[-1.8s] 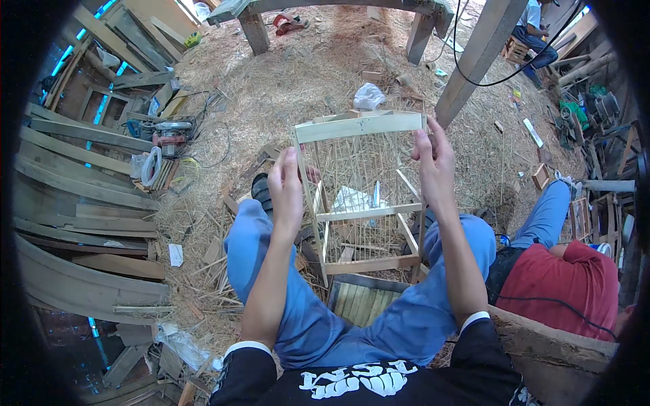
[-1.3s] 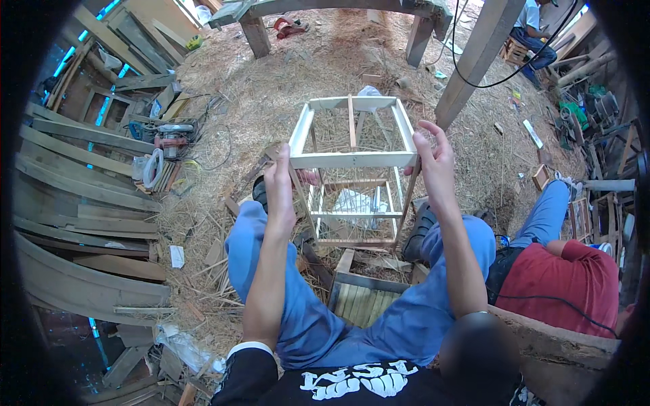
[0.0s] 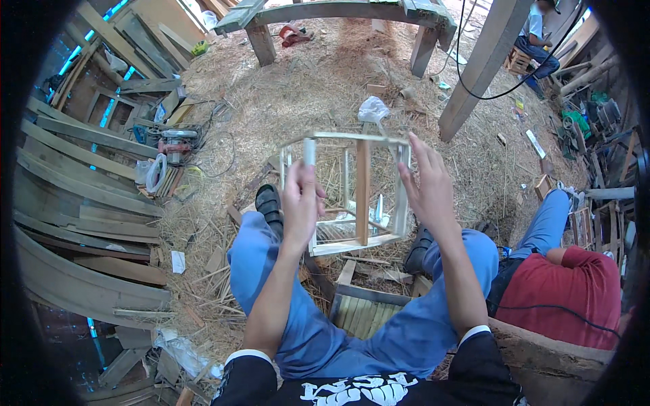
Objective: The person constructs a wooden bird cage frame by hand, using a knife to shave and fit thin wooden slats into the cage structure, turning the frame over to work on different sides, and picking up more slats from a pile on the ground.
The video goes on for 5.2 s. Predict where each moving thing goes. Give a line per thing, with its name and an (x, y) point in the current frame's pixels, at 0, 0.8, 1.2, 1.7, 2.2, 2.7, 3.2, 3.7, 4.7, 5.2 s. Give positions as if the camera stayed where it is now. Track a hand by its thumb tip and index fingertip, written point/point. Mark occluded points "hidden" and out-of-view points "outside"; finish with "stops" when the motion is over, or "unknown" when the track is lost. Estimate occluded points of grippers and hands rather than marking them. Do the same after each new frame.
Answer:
wooden bird cage frame: (350, 191) (358, 212) (344, 198) (344, 179) (347, 171) (376, 158) (359, 180) (346, 209) (358, 192) (359, 192)
left hand: (307, 166)/(311, 164) (352, 189)/(349, 181) (310, 172)/(310, 168) (274, 163)/(290, 168) (279, 158)/(297, 154) (324, 170)/(318, 157) (278, 167)/(298, 150) (259, 164)/(275, 158) (294, 168)/(302, 156) (291, 168)/(305, 158)
right hand: (400, 167)/(407, 142) (389, 161)/(392, 154) (439, 155)/(448, 169) (386, 199)/(405, 160) (391, 182)/(404, 147) (437, 147)/(435, 137) (438, 158)/(422, 126) (401, 175)/(399, 145) (391, 173)/(405, 141) (400, 166)/(393, 156)

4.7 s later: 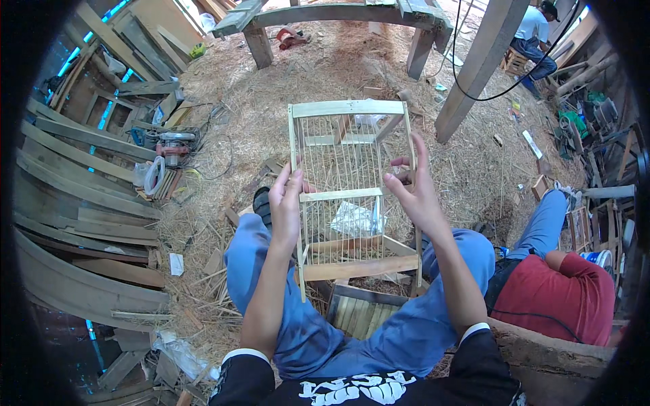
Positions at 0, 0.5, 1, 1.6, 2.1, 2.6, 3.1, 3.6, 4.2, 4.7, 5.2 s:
wooden bird cage frame: (355, 193) (357, 193) (358, 197) (360, 208) (357, 209) (360, 209) (355, 208) (355, 209) (354, 194) (358, 178) (357, 188)
left hand: (293, 169)/(300, 157) (290, 169)/(303, 160) (281, 174)/(306, 164) (319, 180)/(313, 175) (317, 180)/(311, 175) (320, 182)/(313, 173) (315, 179)/(311, 173) (314, 178)/(313, 173) (298, 174)/(294, 162) (315, 173)/(291, 149) (304, 172)/(301, 158)
right hand: (388, 174)/(402, 143) (397, 167)/(389, 157) (392, 173)/(386, 164) (378, 183)/(377, 181) (375, 186)/(373, 167) (375, 187)/(374, 168) (374, 185)/(376, 169) (374, 186)/(377, 171) (383, 177)/(378, 159) (413, 167)/(403, 149) (412, 165)/(418, 144)

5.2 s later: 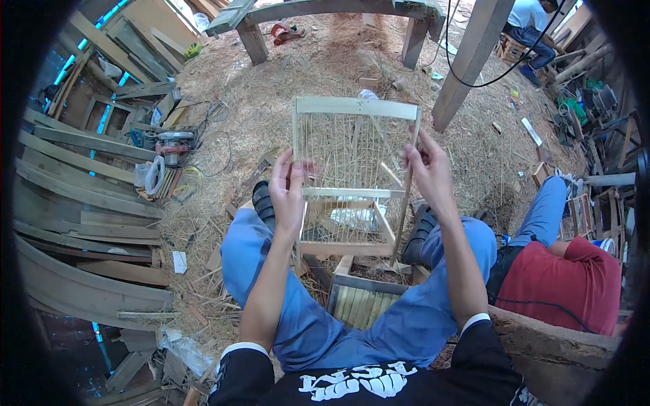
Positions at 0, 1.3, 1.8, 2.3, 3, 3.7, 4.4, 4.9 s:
wooden bird cage frame: (352, 178) (319, 146) (322, 145) (329, 147) stops
left hand: (297, 162)/(294, 150) (309, 177)/(292, 171) (322, 172)/(315, 168) (308, 154)/(304, 145) (216, 283)/(213, 277) (260, 299)/(257, 300) (279, 286)/(283, 291) (280, 279)/(283, 283)
right hand: (405, 152)/(411, 130) (354, 179)/(360, 160) (357, 188)/(362, 173) (359, 166)/(365, 149) (236, 227)/(227, 216) (248, 267)/(241, 255) (265, 281)/(264, 269) (268, 279)/(267, 270)

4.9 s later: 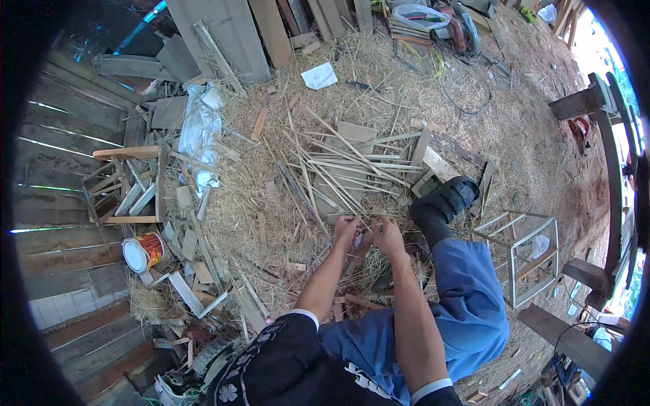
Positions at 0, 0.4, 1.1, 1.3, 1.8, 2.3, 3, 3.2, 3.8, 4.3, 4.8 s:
long thin wooden slat: hidden hidden (333, 190) (336, 187) (347, 169) (344, 146) (480, 147) (542, 168) (538, 259) (506, 266) (508, 279)
left hand: (361, 216)/(355, 219) (348, 215)/(342, 214) (316, 217)/(313, 216) (323, 218)/(320, 215) (333, 212)/(328, 206) (352, 191)/(360, 188) (490, 207)/(492, 207) (534, 263)/(530, 263) (526, 299)/(519, 296) (493, 297)/(489, 292) (501, 302)/(498, 299)
right hand: (374, 225)/(380, 216) (376, 224)/(382, 217) (353, 234)/(354, 225) (356, 229)/(356, 224) (369, 207)/(371, 210) (379, 193)/(380, 210) (485, 234)/(472, 228) (523, 286)/(506, 282) (513, 321)/(509, 314) (448, 298)/(449, 294) (439, 291)/(443, 289)

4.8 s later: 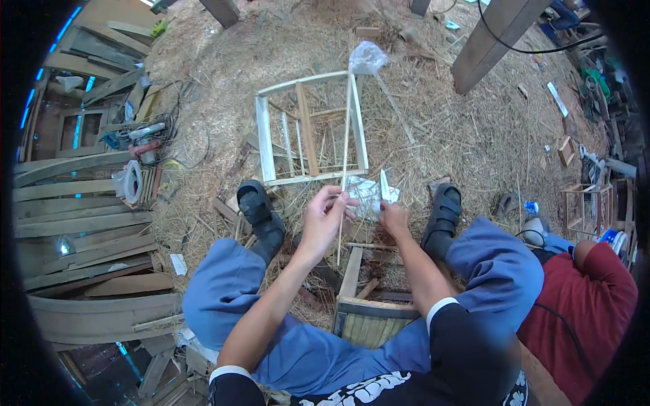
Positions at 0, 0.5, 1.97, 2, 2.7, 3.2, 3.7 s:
long thin wooden slat: (346, 152) (359, 64) (446, 75) (446, 75) (347, 37) (306, 47) (399, 47)
steel-bladed knife: (385, 193) (400, 171) (363, 268) (363, 267) (422, 176) (418, 172) (353, 234)
left hand: (346, 194)/(347, 193) (338, 180)/(349, 175) (370, 266)/(378, 224) (369, 268)/(378, 226) (316, 246)/(328, 206) (305, 220)/(293, 172) (356, 240)/(357, 192)
right hand: (382, 211)/(382, 204) (404, 175)/(410, 157) (389, 277)/(402, 242) (389, 276)/(401, 242) (446, 197)/(452, 185) (435, 192)/(456, 160) (379, 254)/(404, 226)

